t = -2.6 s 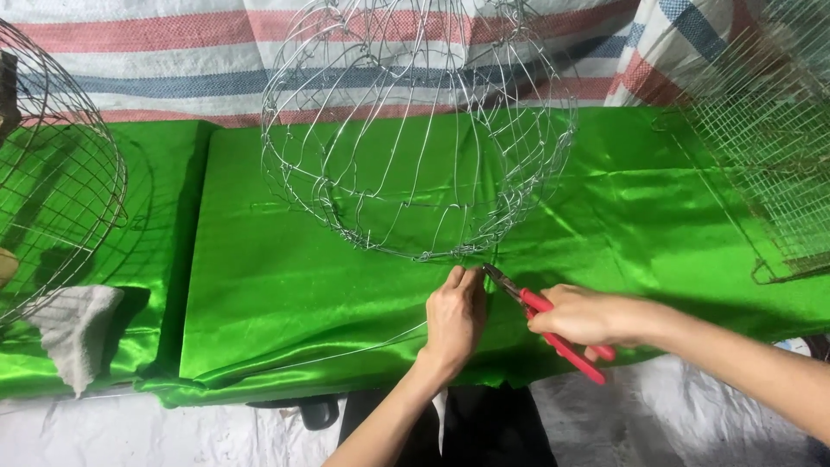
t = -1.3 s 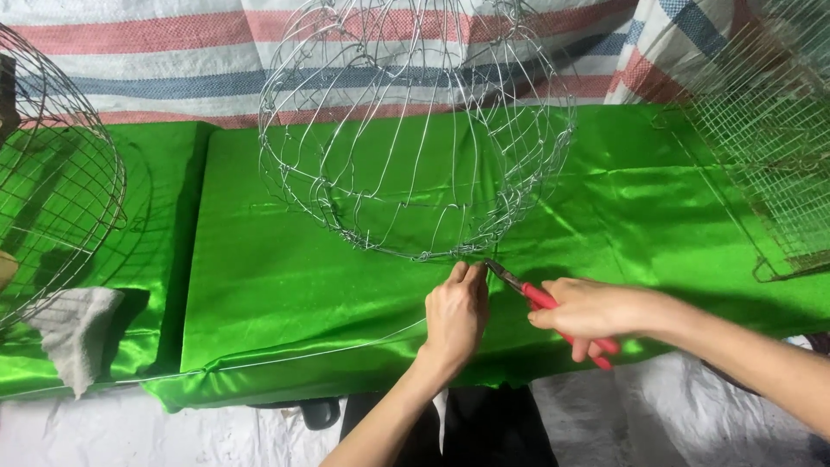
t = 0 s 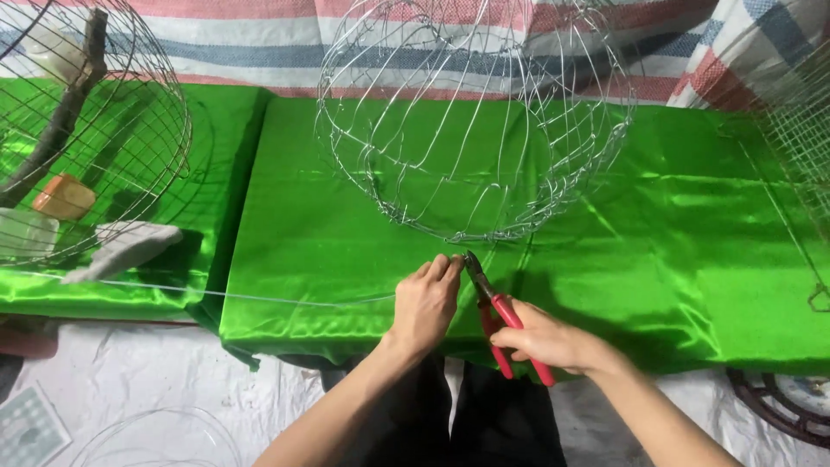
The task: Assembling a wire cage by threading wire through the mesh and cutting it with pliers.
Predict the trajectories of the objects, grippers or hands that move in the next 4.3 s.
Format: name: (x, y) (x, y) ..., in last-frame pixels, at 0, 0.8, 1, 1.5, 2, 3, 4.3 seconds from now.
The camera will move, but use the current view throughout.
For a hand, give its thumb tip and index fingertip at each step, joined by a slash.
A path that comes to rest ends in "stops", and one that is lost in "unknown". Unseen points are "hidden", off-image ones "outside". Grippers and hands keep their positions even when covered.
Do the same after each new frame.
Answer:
red-handled pliers: (501, 317) (483, 300) (473, 297) (471, 294) (470, 295) (479, 302) (481, 300)
long thin silver wire: (240, 296) (204, 298) (199, 302) (209, 290) (217, 292) (224, 291) (231, 276)
left hand: (450, 271)/(459, 263) (433, 258)/(442, 252) (425, 255)/(434, 249) (425, 260)/(431, 254) (423, 262)/(430, 253) (428, 270)/(435, 263) (431, 268)/(430, 272)
right hand: (491, 343)/(486, 313) (477, 324)/(477, 312) (466, 320)/(470, 307) (463, 312)/(470, 299) (464, 310)/(472, 303) (466, 311)/(474, 304) (472, 311)/(480, 306)

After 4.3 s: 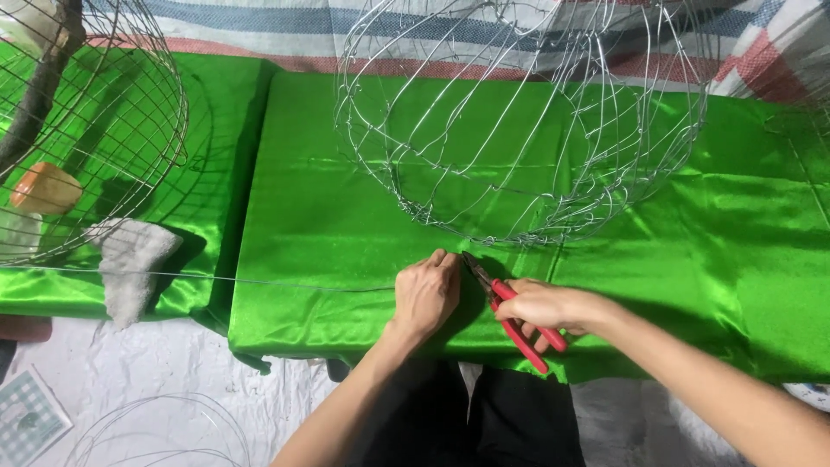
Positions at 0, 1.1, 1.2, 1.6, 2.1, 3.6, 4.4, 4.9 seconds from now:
red-handled pliers: (507, 307) (509, 309) (520, 303) (509, 290) stops
long thin silver wire: (236, 280) (235, 284) (241, 287) (243, 283) (223, 280) (261, 279) (254, 276) (203, 239)
silver wire cage frame: (523, 91) (523, 91) (523, 91) (523, 91) (523, 91) (813, 82) (748, 112) (707, 131)
left hand: (452, 271)/(451, 275) (449, 269)/(450, 271) (448, 268)/(450, 267) (450, 254)/(452, 252) (453, 253)/(449, 256) (453, 252)/(450, 252) (453, 250)/(451, 252) (422, 159)/(432, 154)
right hand: (498, 322)/(503, 312) (502, 322)/(506, 304) (514, 321)/(514, 310) (509, 312)/(520, 277) outside outside unknown

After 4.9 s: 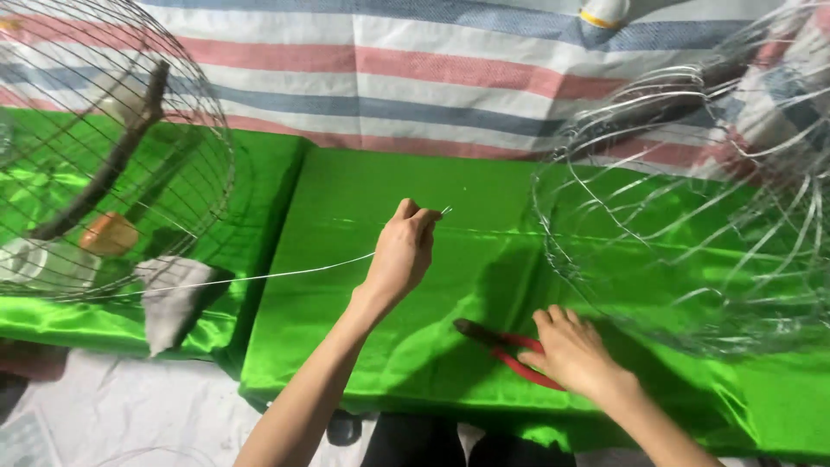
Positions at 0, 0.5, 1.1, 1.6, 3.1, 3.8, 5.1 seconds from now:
red-handled pliers: (512, 350) (512, 344) (481, 248) (476, 250) (467, 260) (471, 262) (476, 254)
left hand: (431, 222)/(440, 218) (438, 215)/(443, 206) (434, 216)/(435, 218) (430, 224)/(431, 225) (426, 234)/(428, 240) (426, 234)/(431, 238) (430, 228)/(436, 229)
right hand: (521, 353)/(533, 319) (515, 369)/(523, 341) (468, 248)/(477, 263) (452, 246)/(474, 254) (463, 268)/(466, 262) (472, 273)/(475, 265) (471, 267)/(474, 259)

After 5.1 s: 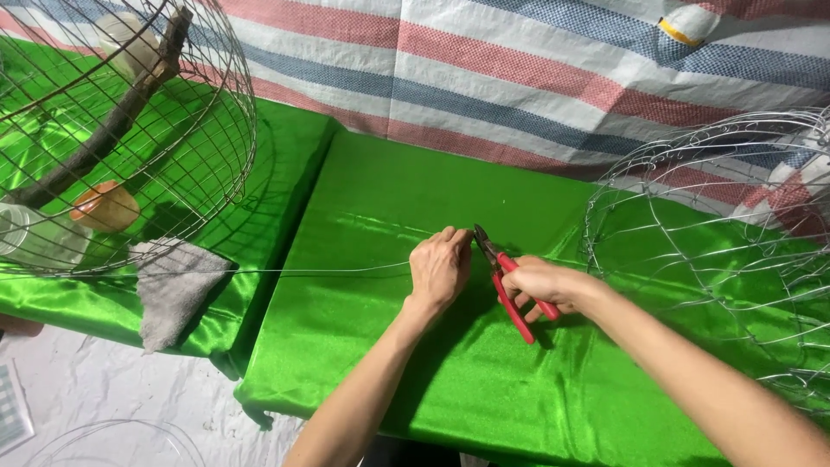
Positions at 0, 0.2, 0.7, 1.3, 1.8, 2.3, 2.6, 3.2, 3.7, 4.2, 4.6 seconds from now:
red-handled pliers: (510, 280) (507, 279) (500, 277) (509, 277) (515, 276) (510, 277) (508, 278) (519, 282) (524, 286) (526, 294) (525, 298)
left hand: (462, 243)/(468, 245) (462, 243)/(467, 241) (460, 241)/(463, 234) (461, 240)/(465, 234) (462, 242)/(467, 236) (462, 243)/(466, 243) (462, 244)/(465, 244) (463, 251)/(463, 255) (464, 254)/(461, 261) (470, 259)/(466, 266) (471, 259)/(468, 267)
right hand: (505, 296)/(503, 282) (500, 295)/(499, 280) (495, 292)/(493, 279) (501, 289)/(501, 274) (511, 294)/(508, 283) (508, 291)/(506, 285) (505, 292)/(506, 287) (511, 296)/(514, 283) (516, 299)/(519, 287) (513, 304)/(519, 291) (512, 307)/(517, 303)

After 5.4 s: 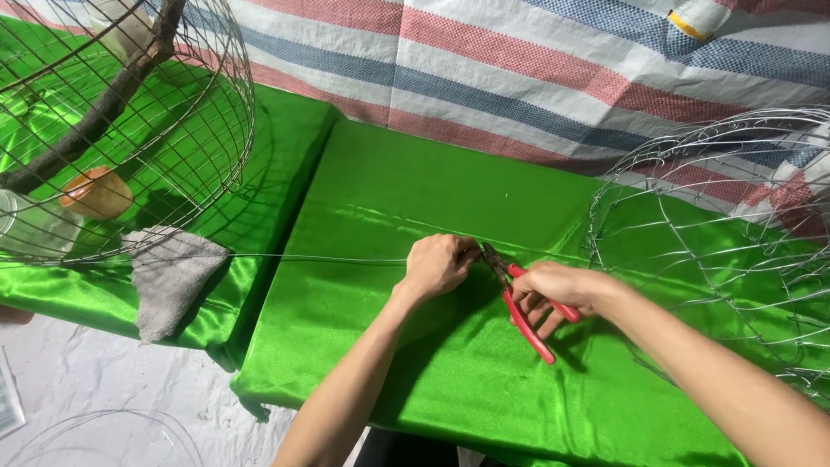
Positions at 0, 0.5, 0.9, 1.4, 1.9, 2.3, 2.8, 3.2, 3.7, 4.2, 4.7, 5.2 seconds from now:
red-handled pliers: (521, 297) (521, 301) (520, 303) (518, 303) (517, 303) (515, 305) (515, 306) (517, 306) (536, 312) (530, 353) (563, 348) (570, 348)
long thin silver wire: (255, 256) (255, 258) (254, 257) (253, 257) (253, 259) (253, 260) (254, 258) (255, 265) (250, 269) (218, 307) (202, 311) (263, 280)
left hand: (473, 257)/(470, 263) (474, 257)/(470, 264) (473, 257)/(469, 263) (472, 260)/(469, 264) (472, 261)/(473, 262) (471, 261)/(472, 264) (470, 259)/(471, 262) (472, 260)/(472, 264) (477, 258)/(481, 262) (501, 244)/(515, 233) (509, 246)/(509, 242) (496, 283)/(498, 279)
right hand: (507, 302)/(510, 309) (509, 303)/(510, 307) (513, 309)/(506, 302) (517, 311)/(505, 300) (513, 315)/(507, 301) (510, 314)/(506, 308) (510, 317)/(502, 315) (512, 321)/(506, 304) (523, 324)/(525, 297) (528, 364)/(522, 358) (548, 359)/(551, 362) (555, 346)/(553, 337)

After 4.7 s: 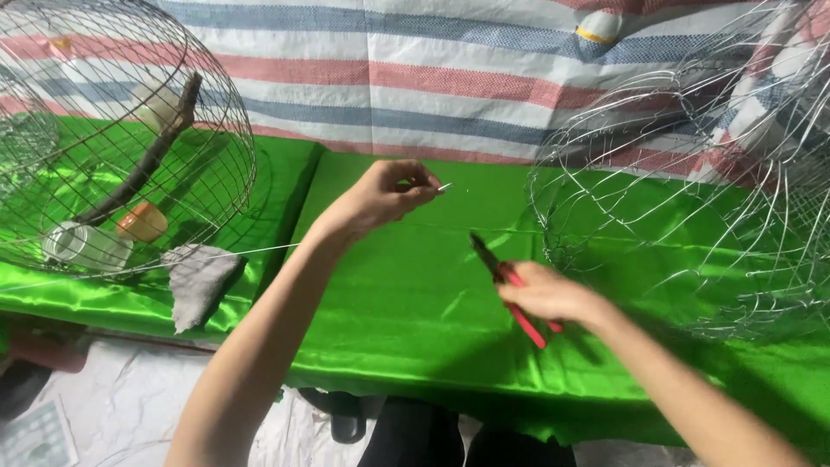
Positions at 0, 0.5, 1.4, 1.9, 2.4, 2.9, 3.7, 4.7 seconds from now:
red-handled pliers: (512, 289) (518, 288) (504, 280) (507, 286) (502, 283) (489, 289) (489, 277) (498, 270)
long thin silver wire: (220, 256) (270, 272) (275, 280) (274, 278) (275, 261) (271, 256) (270, 267) (268, 274)
left hand: (431, 195)/(435, 196) (461, 255)/(463, 252) (452, 267)/(454, 263) (454, 265)/(455, 262) (447, 256)/(459, 255) (433, 246)/(449, 248) (435, 253)/(439, 226) (440, 260)/(448, 246)
right hand: (500, 299)/(507, 305) (503, 286)/(508, 286) (493, 277)/(504, 283) (502, 288)/(504, 283) (502, 293)/(499, 282) (506, 295)/(483, 277) (473, 268)/(480, 279) (486, 271)/(496, 275)

